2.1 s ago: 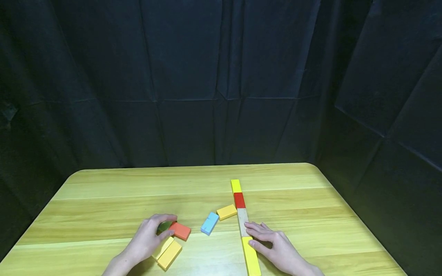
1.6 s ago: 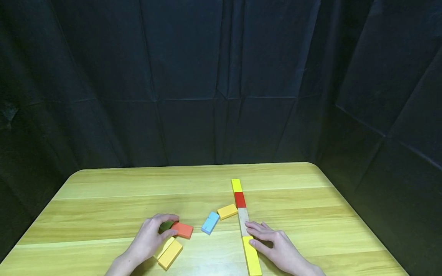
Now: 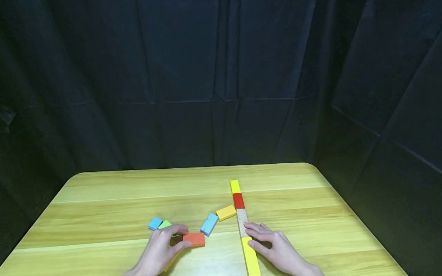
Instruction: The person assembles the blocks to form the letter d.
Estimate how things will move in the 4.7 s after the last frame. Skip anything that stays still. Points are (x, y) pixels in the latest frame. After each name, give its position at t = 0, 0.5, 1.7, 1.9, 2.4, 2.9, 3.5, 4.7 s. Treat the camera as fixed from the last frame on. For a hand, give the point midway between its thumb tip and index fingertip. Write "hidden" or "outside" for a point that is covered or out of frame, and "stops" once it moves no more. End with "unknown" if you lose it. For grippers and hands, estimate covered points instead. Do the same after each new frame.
coral red rectangular block: hidden (197, 243) (206, 251) stops

